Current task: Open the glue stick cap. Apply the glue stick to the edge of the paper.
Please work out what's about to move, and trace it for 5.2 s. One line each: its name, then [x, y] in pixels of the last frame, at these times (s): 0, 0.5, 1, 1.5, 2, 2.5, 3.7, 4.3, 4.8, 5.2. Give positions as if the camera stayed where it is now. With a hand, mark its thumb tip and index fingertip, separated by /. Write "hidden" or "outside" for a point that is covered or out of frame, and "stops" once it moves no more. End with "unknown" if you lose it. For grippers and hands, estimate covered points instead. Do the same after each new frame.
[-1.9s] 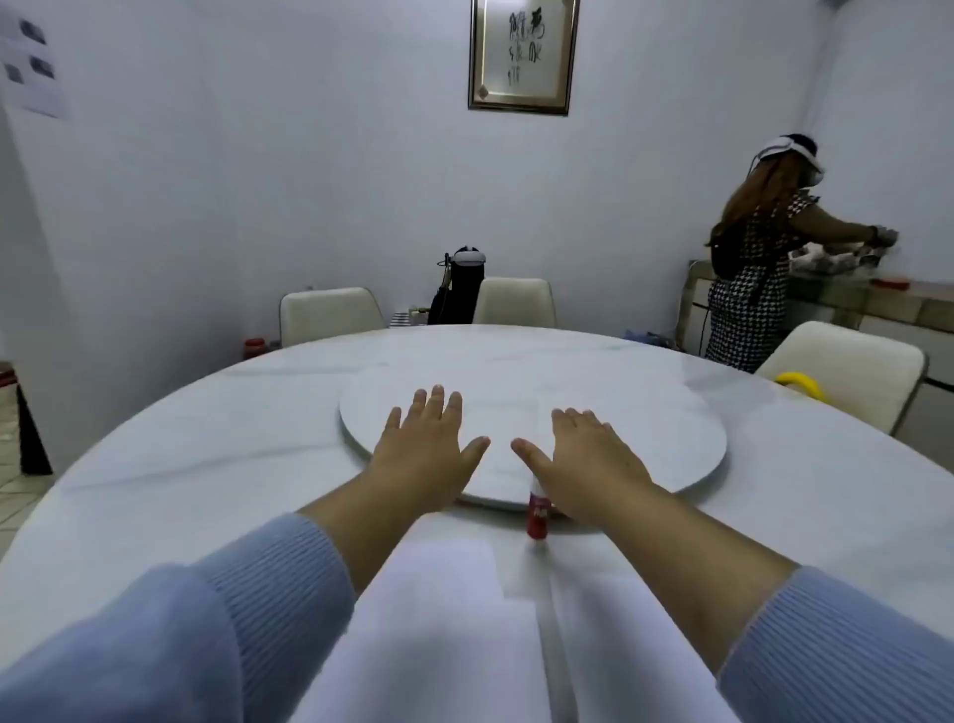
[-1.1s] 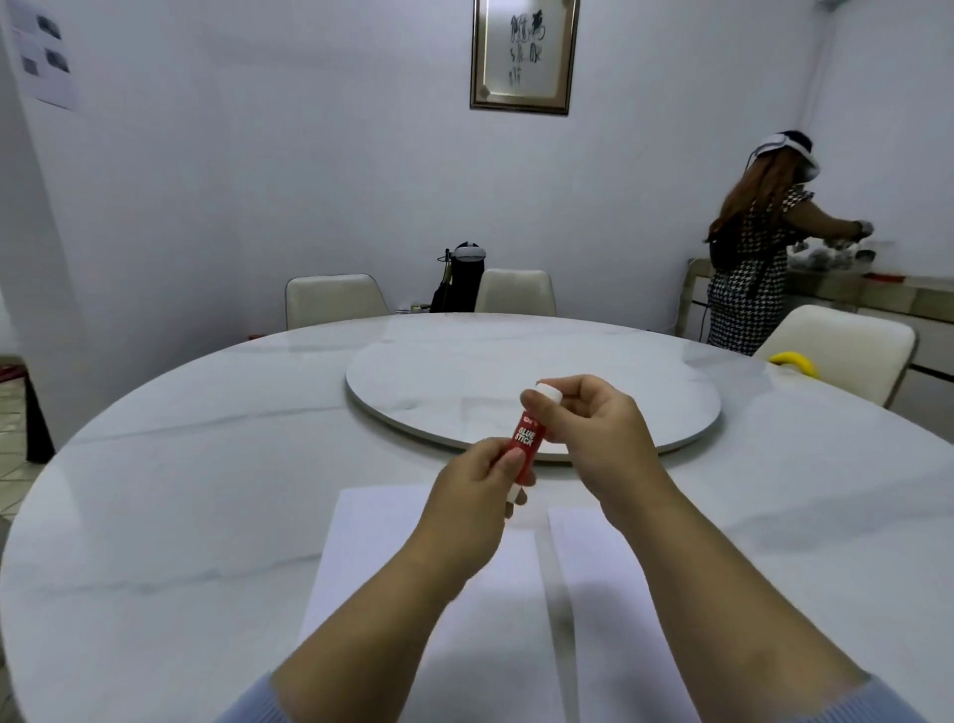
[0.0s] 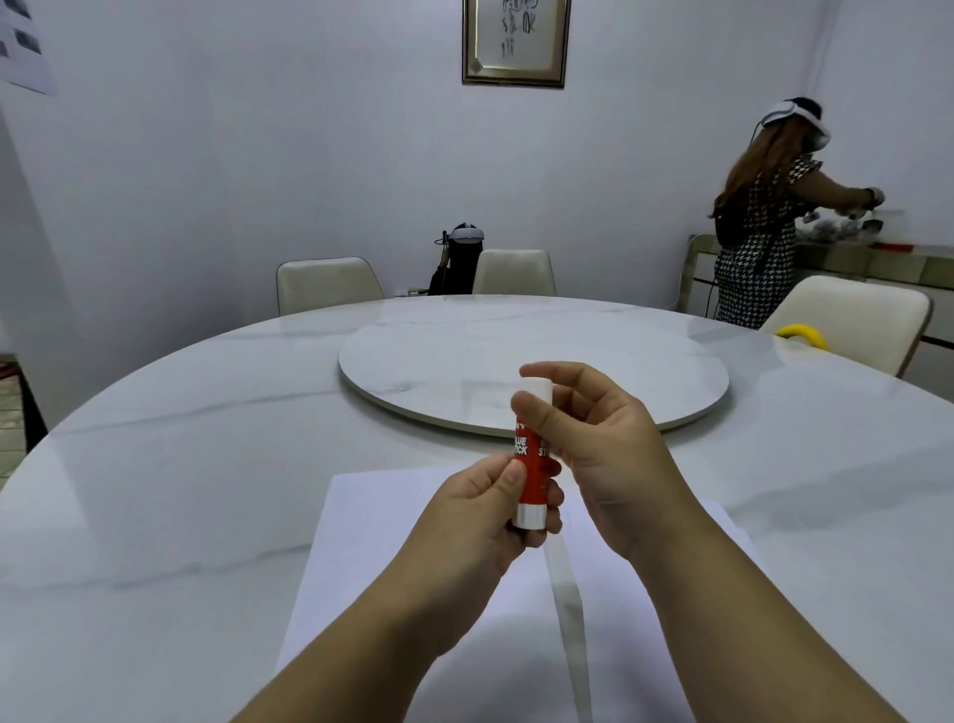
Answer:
red and white glue stick: [531, 459] [536, 451] [481, 431] [467, 435] [509, 441] [500, 439] [493, 452] [494, 453] [499, 455] [607, 416]
small white glue cap: [535, 391] [551, 380] [558, 429] [562, 459] stops
left hand: [514, 448]/[558, 460] [524, 447]/[566, 462] [476, 430]/[490, 412] [482, 434]/[479, 419] [517, 456]/[519, 422] [506, 448]/[516, 419] [504, 445]/[517, 433] [505, 446]/[514, 437] [517, 458]/[524, 448] [499, 488]/[466, 443]
right hand: [521, 397]/[513, 372] [538, 391]/[529, 364] [546, 424]/[557, 405] [536, 390]/[558, 422] [497, 483]/[504, 524] [515, 481]/[501, 518] [553, 449]/[520, 531] [522, 496]/[513, 525] [538, 462]/[519, 532] [645, 419]/[630, 448]

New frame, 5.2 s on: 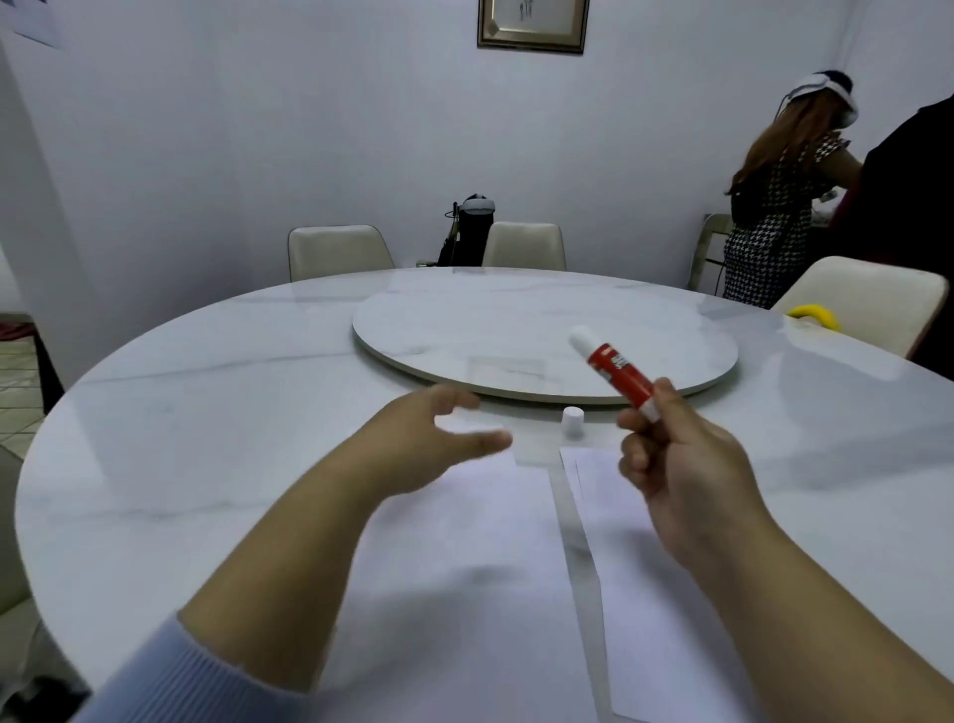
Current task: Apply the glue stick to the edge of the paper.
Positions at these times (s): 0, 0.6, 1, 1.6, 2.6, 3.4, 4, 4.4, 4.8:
red and white glue stick: [620, 374] [610, 402] [527, 410] [532, 464] [672, 455] [517, 435] [555, 520] [589, 452] [552, 448]
white paper sheet: [455, 581] [455, 581] [455, 581] [455, 581] [417, 548] [412, 548] [410, 547] [384, 531] [394, 537]
thin stack of white paper: [377, 434] [377, 434] [377, 434] [377, 434] [508, 490] [485, 495] [485, 495] [505, 567] [524, 562]
left hand: [514, 437]/[481, 398] [500, 501]/[490, 442] [490, 488]/[490, 442] [483, 485]/[492, 440] [477, 486]/[481, 434] [490, 529]/[481, 466] [489, 529]/[479, 463] [442, 495]/[456, 447] [453, 548]/[458, 471]
right hand: [657, 377]/[641, 403] [638, 379]/[626, 387] [530, 368]/[533, 390] [523, 420]/[539, 444] [718, 403]/[680, 428] [509, 417]/[517, 422] [539, 497]/[550, 512] [610, 431]/[599, 440] [570, 427]/[553, 429]

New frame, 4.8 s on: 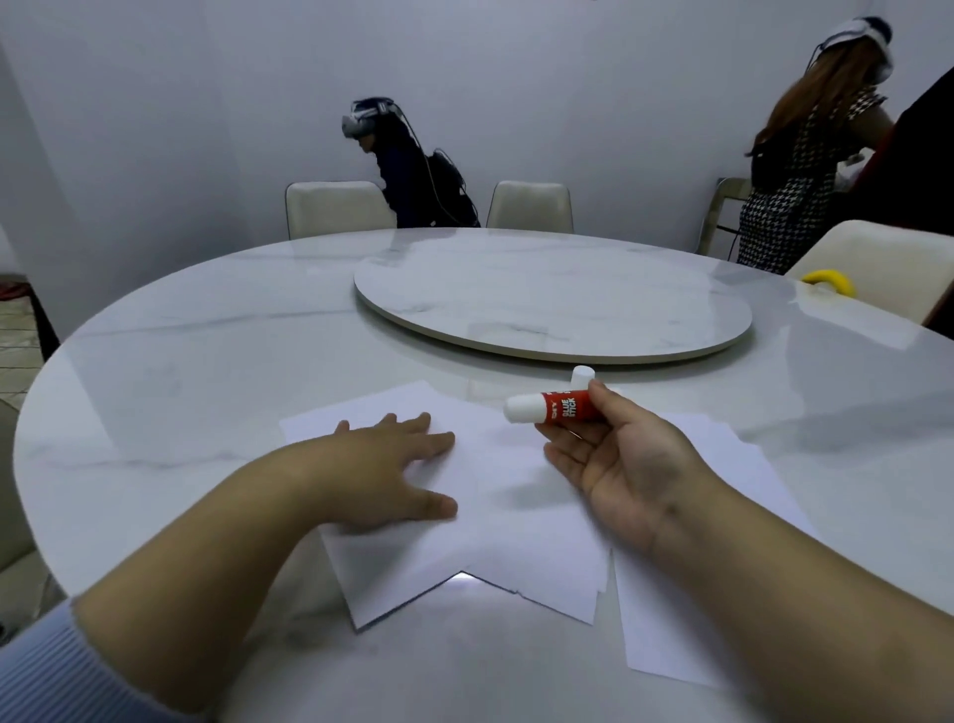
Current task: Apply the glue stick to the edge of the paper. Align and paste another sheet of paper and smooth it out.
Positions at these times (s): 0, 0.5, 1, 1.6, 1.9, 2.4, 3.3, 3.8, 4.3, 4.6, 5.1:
red and white glue stick: [563, 405] [571, 354] [489, 371] [542, 487] [618, 406] [636, 384] [551, 459] [729, 306] [638, 348] stops
white paper sheet: [400, 492] [434, 503] [430, 505] [430, 505] [401, 506] [402, 471] [414, 472] [428, 484] [451, 495] stops
white paper sheet: [708, 537] [708, 537] [708, 537] [708, 537] [708, 537] [708, 537] [708, 537] [708, 537] [708, 537] [708, 537] [752, 529]
thin stack of white paper: [529, 514] [529, 514] [529, 514] [529, 514] [516, 566] [384, 604] [419, 633] stops
left hand: [460, 504]/[464, 428] [473, 445]/[466, 396] [474, 450]/[464, 400] [471, 449]/[464, 402] [457, 481]/[475, 428] [489, 475]/[503, 419] [503, 490]/[513, 426] [526, 501]/[538, 434] [539, 510]/[553, 438] stops
right hand: [583, 384]/[566, 386] [588, 327]/[581, 337] [485, 362]/[486, 362] [522, 467]/[532, 480] [644, 376]/[623, 378] [647, 352]/[644, 353] [536, 446]/[540, 451] [717, 311]/[715, 301] [624, 366]/[639, 336] [642, 342]/[681, 324] [708, 504]/[693, 406]

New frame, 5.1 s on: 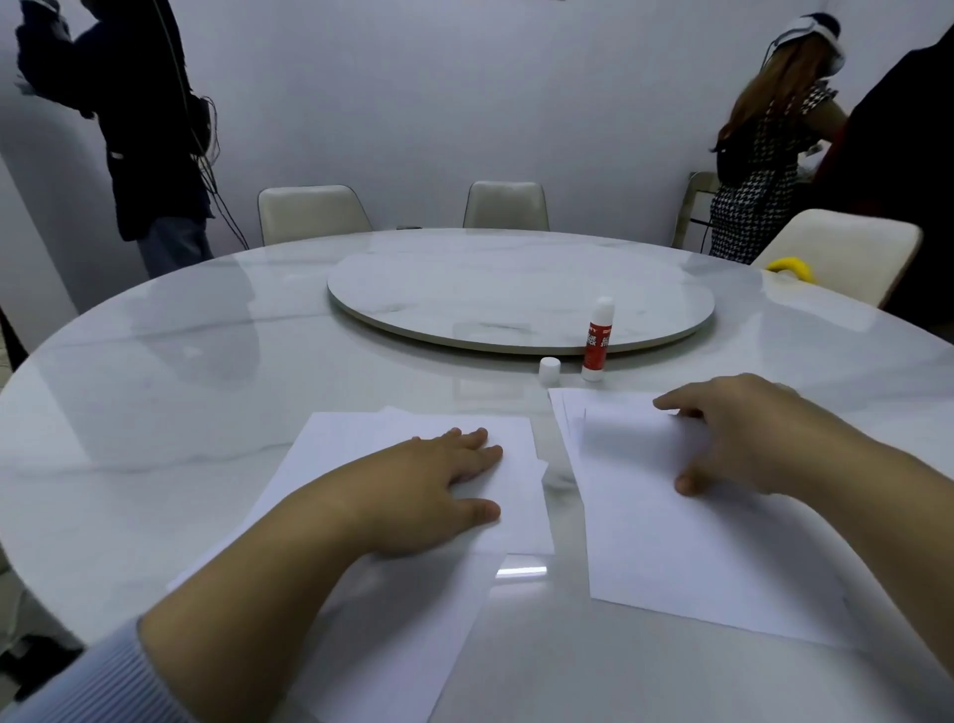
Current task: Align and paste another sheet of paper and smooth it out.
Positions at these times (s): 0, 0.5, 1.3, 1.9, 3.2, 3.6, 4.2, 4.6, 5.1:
white paper sheet: [693, 499] [713, 447] [436, 443] [431, 476] [432, 479] [433, 480] [436, 490] [437, 489] [445, 490]
left hand: [500, 498]/[514, 431] [468, 375]/[476, 345] [337, 434]/[351, 422] [315, 466]/[324, 448] [319, 471]/[324, 449] [321, 472]/[324, 453] [325, 476]/[328, 474] [442, 461]/[435, 412] [394, 467]/[371, 409]
right hand: [664, 482]/[650, 391] [723, 422]/[733, 369] [543, 453]/[553, 388] [529, 483]/[543, 432] [528, 481]/[534, 430] [528, 484]/[532, 427] [547, 480]/[549, 411] [449, 457]/[455, 409] [499, 462]/[518, 413]

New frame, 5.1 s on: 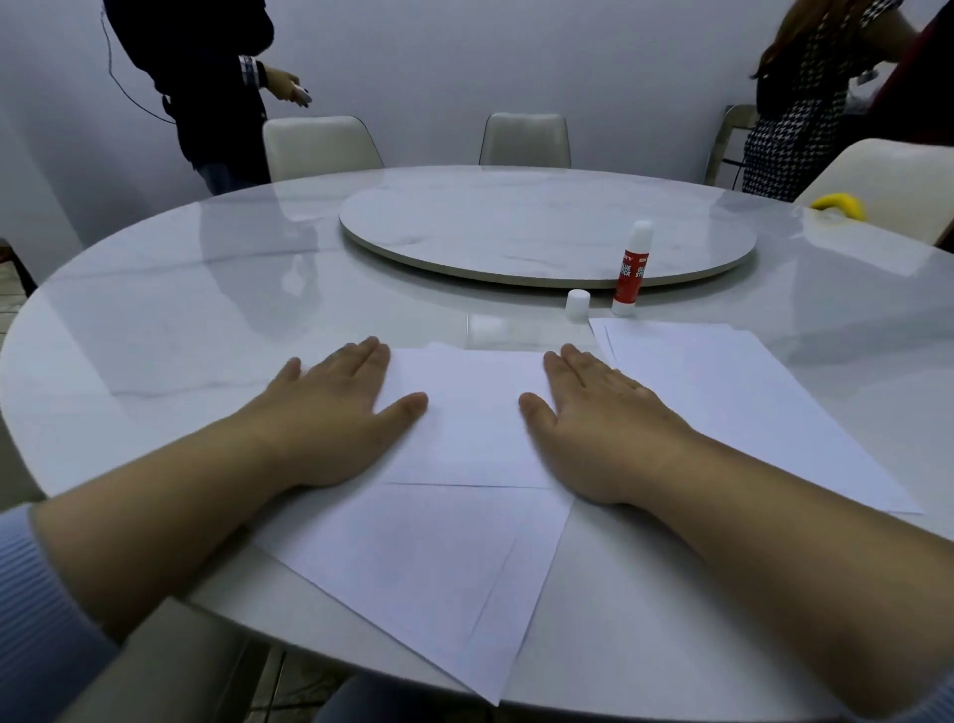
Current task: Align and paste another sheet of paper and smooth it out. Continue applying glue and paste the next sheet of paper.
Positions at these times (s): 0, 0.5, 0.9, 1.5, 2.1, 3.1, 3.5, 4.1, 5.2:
red and white glue stick: [632, 270] [632, 270] [632, 270] [632, 270] [632, 270] [631, 221] [582, 304] [584, 305] [775, 244]
white paper sheet: [470, 417] [466, 415] [480, 403] [507, 161] [500, 268] stops
thin stack of white paper: [432, 559] [432, 559] [432, 559] [432, 559] [435, 478] [418, 440] [428, 441] [428, 441] [433, 449]
left hand: [417, 393]/[389, 336] [409, 391]/[380, 333] [402, 376]/[369, 323] [410, 399]/[409, 341] [418, 400]/[435, 356] [509, 400]/[520, 350] [509, 397]/[515, 347] [509, 400]/[515, 349] [468, 353]/[473, 322]
right hand: [526, 389]/[545, 342] [509, 393]/[545, 322] [553, 351]/[529, 292] [567, 225]/[575, 178] [517, 284]/[538, 273] [603, 231]/[619, 210] [558, 295]/[577, 311] [562, 298]/[575, 310] [748, 219]/[750, 260]

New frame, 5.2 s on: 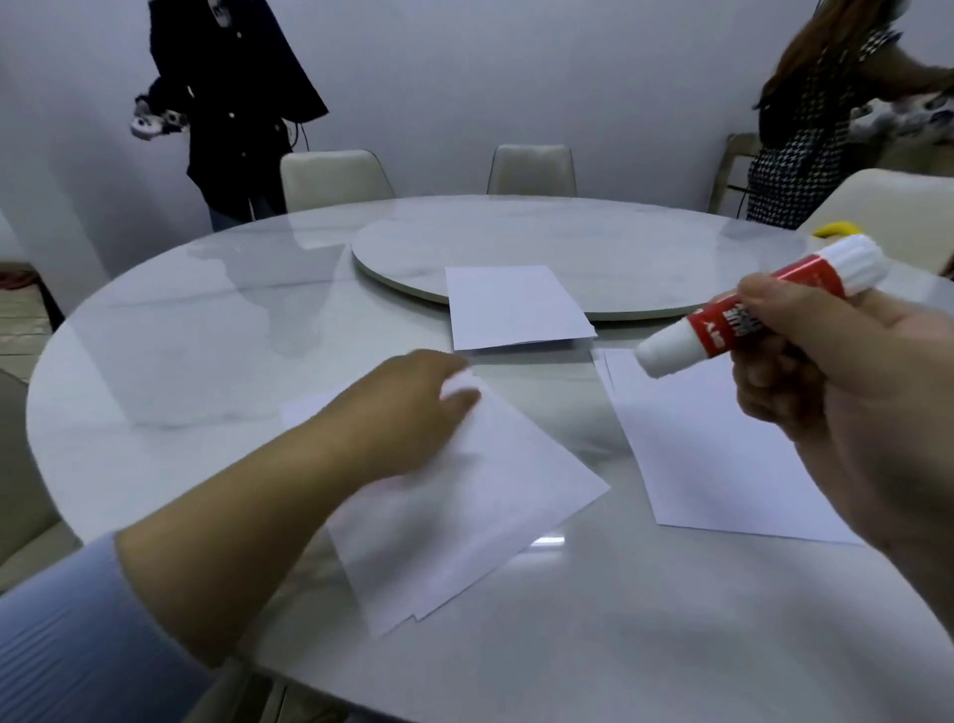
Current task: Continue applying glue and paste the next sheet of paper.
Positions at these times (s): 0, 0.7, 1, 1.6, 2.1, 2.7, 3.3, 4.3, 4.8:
red and white glue stick: [760, 307] [531, 348] [543, 392] [796, 332] [648, 306] [573, 401] [769, 341] [536, 378] [634, 456]
thin stack of white paper: [440, 484] [446, 516] [446, 516] [421, 513] [436, 498] [442, 494] [477, 470] [460, 501] [460, 501]
left hand: [475, 391]/[480, 358] [501, 436]/[501, 379] [498, 440]/[500, 381] [492, 464]/[542, 417] [527, 460]/[526, 396] [528, 473]/[523, 398] [510, 441]/[521, 380] [489, 424]/[496, 376] [488, 424]/[487, 380]
right hand: [737, 278]/[740, 316] [520, 348]/[524, 366] [528, 392]/[535, 409] [790, 298]/[762, 341] [626, 297]/[627, 304] [558, 397]/[562, 416] [801, 321]/[736, 331] [524, 367]/[539, 386] [594, 503]/[580, 447]

